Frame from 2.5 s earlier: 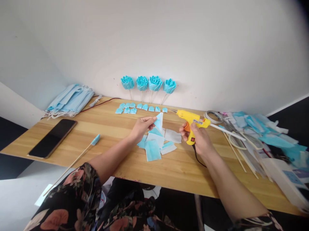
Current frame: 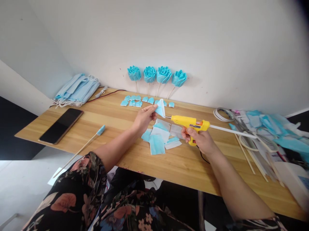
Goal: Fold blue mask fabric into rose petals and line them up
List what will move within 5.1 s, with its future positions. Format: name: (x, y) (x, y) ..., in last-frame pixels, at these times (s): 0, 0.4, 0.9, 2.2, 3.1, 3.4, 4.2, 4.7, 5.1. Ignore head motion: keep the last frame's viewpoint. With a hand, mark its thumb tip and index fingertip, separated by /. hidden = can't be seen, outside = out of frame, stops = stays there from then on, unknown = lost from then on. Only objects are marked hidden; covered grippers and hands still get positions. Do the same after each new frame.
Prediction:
folded blue mask fabric piece: (160, 108) (160, 109) (160, 109) (161, 108) (167, 113) (169, 115) (172, 118) (172, 121) (172, 121)
yellow hot glue gun: (190, 124) (189, 125) (189, 125) (199, 117) (213, 128) (216, 130) stops
left hand: (158, 104)/(156, 113) (158, 104)/(156, 113) (158, 104)/(156, 113) (159, 104)/(156, 113) (167, 110)/(162, 119) (168, 114)/(166, 119) (171, 118)/(165, 125) (172, 119)/(165, 126) (173, 122)/(169, 126)
right hand: (186, 128)/(183, 132) (185, 128)/(182, 133) (184, 128)/(183, 133) (191, 119)/(193, 124) (213, 127)/(212, 118) (181, 121)/(178, 109) (175, 118)/(171, 117) (176, 118)/(176, 120) (176, 118)/(177, 120)

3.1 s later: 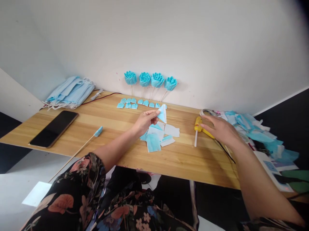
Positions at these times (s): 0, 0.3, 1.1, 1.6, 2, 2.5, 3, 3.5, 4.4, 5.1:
folded blue mask fabric piece: (162, 114) (164, 115) (166, 118) (166, 121) (167, 121) (164, 123) (166, 120) (162, 117) stops
left hand: (161, 111)/(157, 118) (163, 114)/(161, 119) (165, 117)/(160, 125) (166, 118)/(160, 125) (167, 121)/(163, 125) (165, 119)/(162, 124) (164, 119)/(160, 125) (162, 115)/(159, 120) (164, 118)/(160, 122) (166, 120)/(162, 122)
right hand: (200, 125)/(199, 118) (174, 120)/(171, 110) (169, 118)/(165, 118) (169, 118)/(169, 119) (170, 118)/(171, 120) (170, 121)/(167, 122) (174, 118)/(172, 114) (167, 121)/(164, 119) (165, 121)/(166, 121) (166, 120)/(169, 119)

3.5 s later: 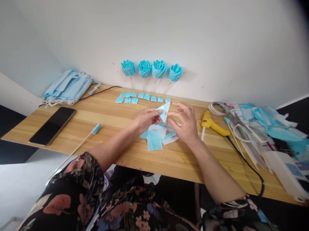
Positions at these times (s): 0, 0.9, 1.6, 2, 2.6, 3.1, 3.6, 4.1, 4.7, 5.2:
left hand: (164, 110)/(161, 116) (166, 113)/(162, 118) (169, 116)/(164, 118) (165, 113)/(158, 118) (166, 113)/(158, 119) (167, 115)/(160, 120) stops
right hand: (170, 117)/(166, 114) (168, 117)/(168, 117) (169, 116)/(172, 115) (172, 114)/(174, 107) (189, 105)/(183, 104) (190, 106)/(179, 104) (188, 110)/(177, 104) (184, 111)/(175, 105) (188, 107)/(181, 108) (170, 118)/(167, 117)

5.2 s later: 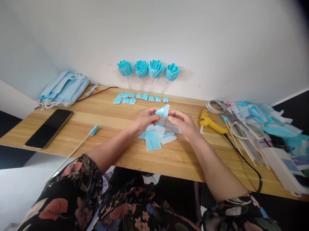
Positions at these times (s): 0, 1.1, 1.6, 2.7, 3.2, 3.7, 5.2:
folded blue mask fabric piece: (164, 111) (165, 112) (164, 112) (163, 110) (164, 111) (167, 117) (165, 114)
left hand: (165, 116)/(163, 114) (166, 117)/(162, 118) (164, 115)/(158, 119) (164, 114)/(157, 119) (164, 115)/(158, 119) (168, 121)/(163, 123) (165, 114)/(159, 122)
right hand: (167, 118)/(165, 117) (167, 118)/(169, 120) (178, 108)/(173, 111) (174, 111)/(170, 109) (176, 108)/(174, 103) (169, 115)/(171, 100) (169, 114)/(169, 106)

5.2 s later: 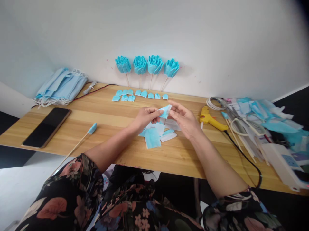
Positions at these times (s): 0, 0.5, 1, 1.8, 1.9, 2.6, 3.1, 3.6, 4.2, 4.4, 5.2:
right hand: (169, 111)/(168, 103) (170, 113)/(172, 114) (174, 109)/(171, 100) (170, 113)/(168, 102) (170, 113)/(168, 102) (173, 110)/(174, 95) (169, 114)/(168, 100) (169, 115)/(168, 100) (172, 113)/(170, 99) (171, 114)/(169, 99) (171, 114)/(167, 101)

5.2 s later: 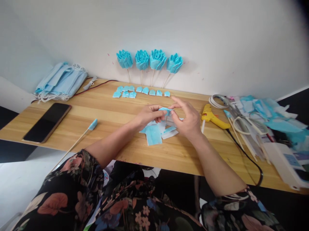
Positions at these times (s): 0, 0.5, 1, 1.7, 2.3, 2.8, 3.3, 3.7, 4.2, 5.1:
left hand: (168, 112)/(165, 115) (166, 113)/(165, 114) (166, 109)/(166, 112) (162, 106)/(162, 111) (165, 108)/(163, 114) (167, 109)/(164, 116) stops
right hand: (173, 111)/(170, 97) (172, 112)/(168, 97) (171, 113)/(167, 98) (174, 110)/(173, 93) (170, 108)/(169, 109) (171, 108)/(171, 111) (170, 109)/(170, 112) (176, 103)/(172, 104) (173, 107)/(171, 101) (170, 110)/(170, 102)

